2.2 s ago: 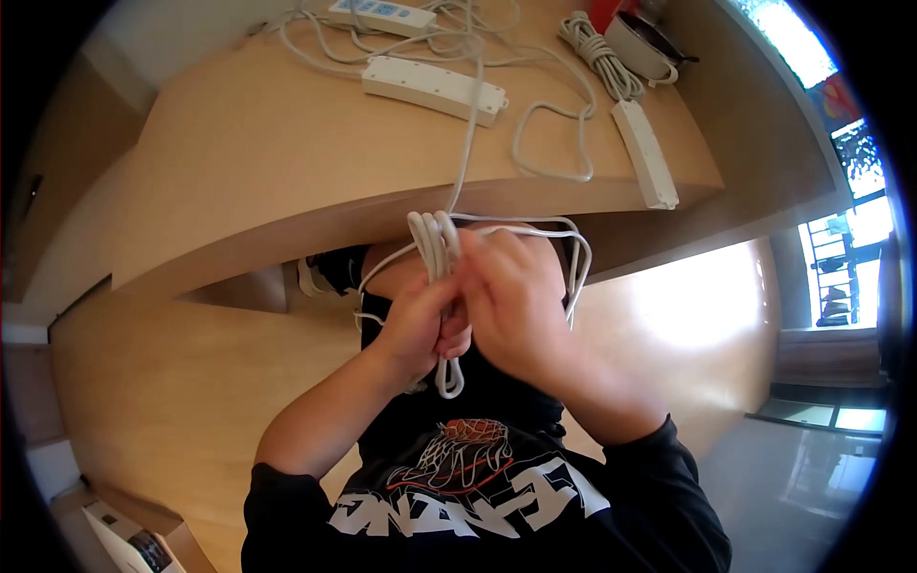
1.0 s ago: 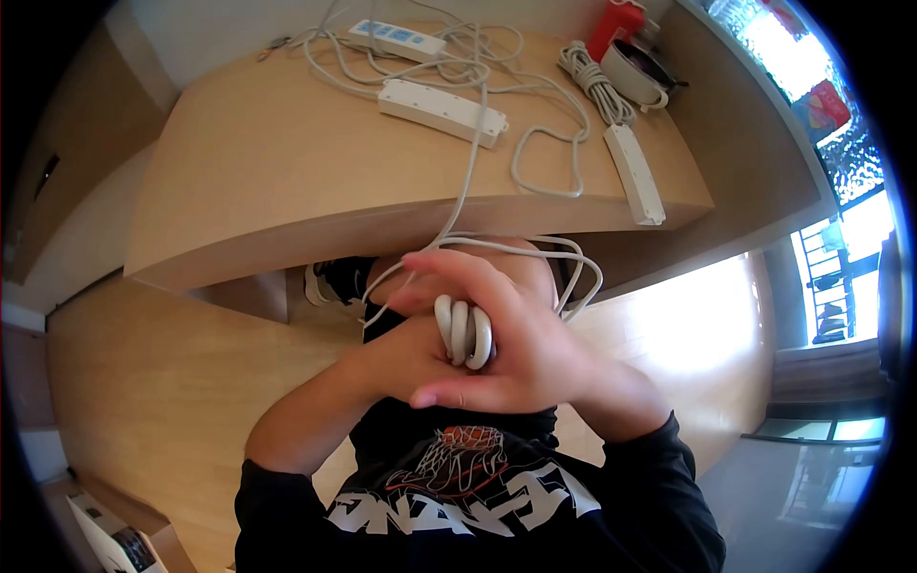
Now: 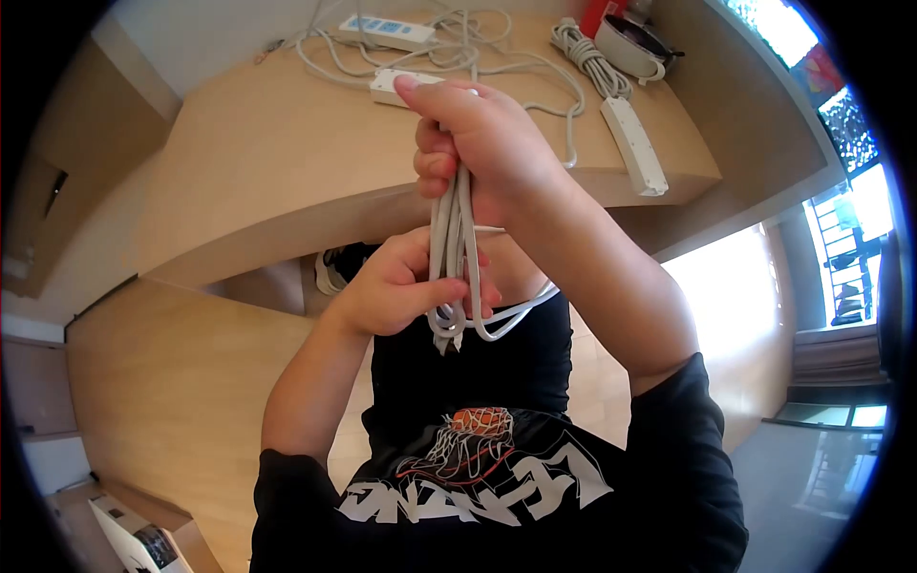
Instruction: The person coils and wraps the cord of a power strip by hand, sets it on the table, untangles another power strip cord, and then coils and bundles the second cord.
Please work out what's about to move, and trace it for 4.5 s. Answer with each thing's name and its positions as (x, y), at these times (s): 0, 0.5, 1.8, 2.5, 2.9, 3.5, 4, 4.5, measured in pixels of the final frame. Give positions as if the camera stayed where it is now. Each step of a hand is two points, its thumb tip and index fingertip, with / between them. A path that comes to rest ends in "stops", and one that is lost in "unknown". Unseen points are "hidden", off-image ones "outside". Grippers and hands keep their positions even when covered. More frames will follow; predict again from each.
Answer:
grey-white power strip cord: (454, 236) (449, 216) (474, 191) (415, 205) (450, 243) (462, 252) (445, 265) (426, 323)
left hand: (465, 296)/(481, 259) (492, 270)/(476, 239) (487, 249)/(479, 261) (425, 222)/(425, 251) (459, 271)/(462, 291) (476, 330)/(432, 335) (460, 334)/(438, 341) (441, 331)/(435, 369)
right hand: (400, 77)/(450, 117) (424, 64)/(466, 103) (487, 51)/(516, 94) (506, 293)/(525, 278) (499, 240)/(509, 207) (477, 190)/(479, 185) (443, 192)/(470, 192) (409, 274)/(415, 265)

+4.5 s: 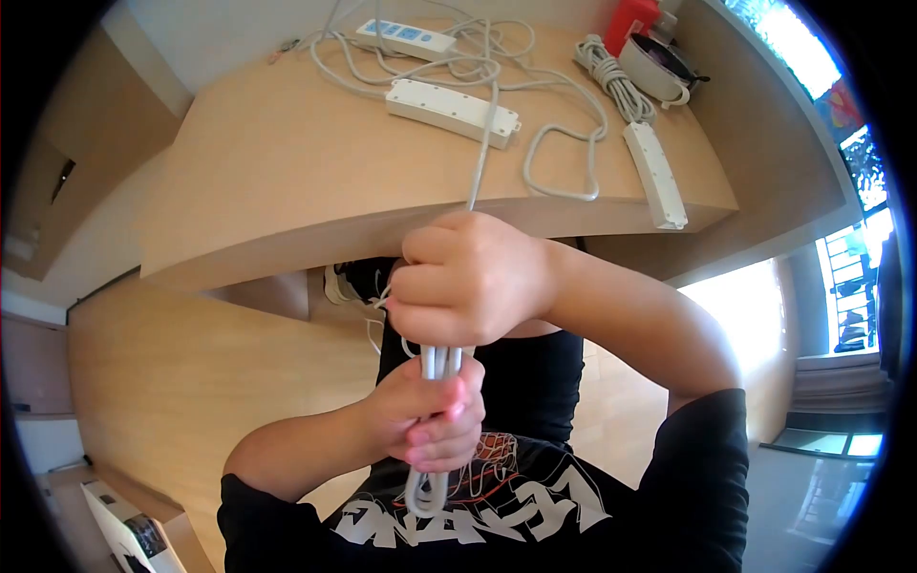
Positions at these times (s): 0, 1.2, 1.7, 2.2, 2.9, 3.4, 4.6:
grey-white power strip cord: (440, 365) (366, 343) (389, 323) (420, 351) (445, 304) (453, 302) (378, 299)
left hand: (456, 378)/(447, 415) (396, 359)/(413, 354) (444, 367)/(434, 360) (472, 381)/(468, 384) (467, 367)/(456, 341) (472, 383)/(445, 377) (404, 373)/(394, 337)
right hand: (424, 310)/(431, 303) (410, 360)/(405, 328) (393, 307)/(405, 278) (415, 344)/(441, 318) (428, 181)/(435, 213) (454, 143)/(473, 192) (379, 137)/(379, 186)

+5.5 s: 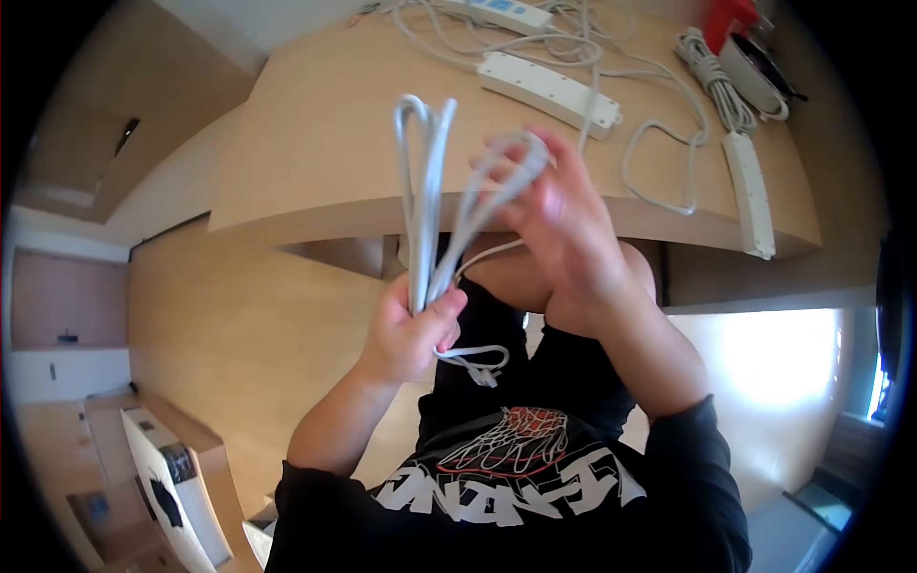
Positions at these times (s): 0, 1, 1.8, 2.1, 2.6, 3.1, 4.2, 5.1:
grey-white power strip cord: (433, 236) (416, 303) (389, 357) (417, 388) (457, 343) (458, 342) (350, 365) (363, 323)
left hand: (457, 296)/(452, 293) (411, 367)/(426, 378) (390, 426)/(382, 410) (406, 456)/(421, 447) (473, 371)/(462, 385) (485, 348)/(478, 358) (400, 389)/(378, 364) (295, 350)/(305, 318)
right hand: (543, 190)/(526, 127) (445, 248)/(441, 241) (415, 291)/(403, 287) (441, 320)/(439, 316) (490, 312)/(489, 242) (496, 313)/(508, 316) (417, 453)/(408, 342) (462, 352)/(457, 301)

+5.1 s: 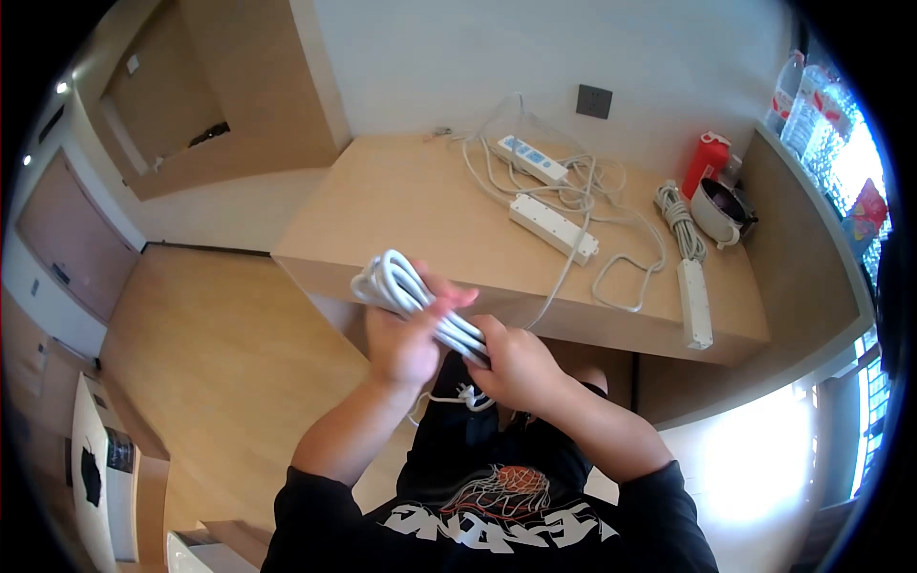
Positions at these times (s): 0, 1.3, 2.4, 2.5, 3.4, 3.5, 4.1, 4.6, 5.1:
grey-white power strip cord: (433, 315) (479, 287) (505, 268) (523, 297) (523, 322) (522, 320) (424, 247) (427, 266) (489, 337)
left hand: (426, 288)/(424, 285) (481, 243)/(480, 253) (537, 276)/(520, 270) (542, 315)/(539, 294) (522, 375)/(521, 364) (527, 372)/(524, 363) (448, 256)/(449, 279) (438, 288)/(424, 303) (479, 374)/(476, 386)
right hand: (474, 367)/(478, 333) (489, 342)/(504, 328) (501, 344)/(528, 267) (507, 318)/(536, 227) (525, 243)/(531, 272) (517, 234)/(524, 258) (459, 359)/(468, 342) (505, 342)/(524, 349) (526, 352)/(542, 323)

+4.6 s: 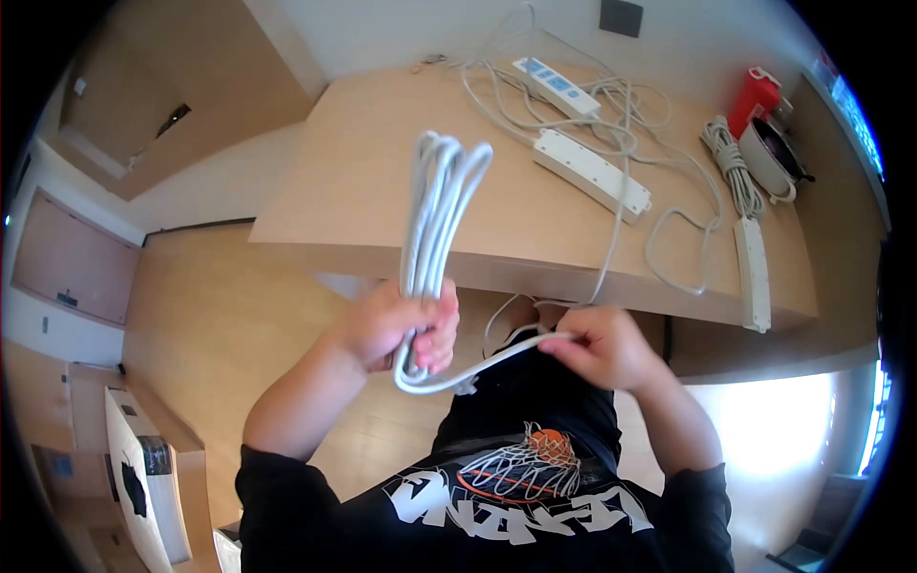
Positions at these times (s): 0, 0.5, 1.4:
grey-white power strip cord: (428, 258) (524, 353) (516, 356)
left hand: (446, 302)/(429, 320) (512, 401)/(507, 409) (515, 414)/(512, 407)
right hand: (544, 351)/(567, 354) (574, 374)/(595, 334) (572, 355)/(582, 325)

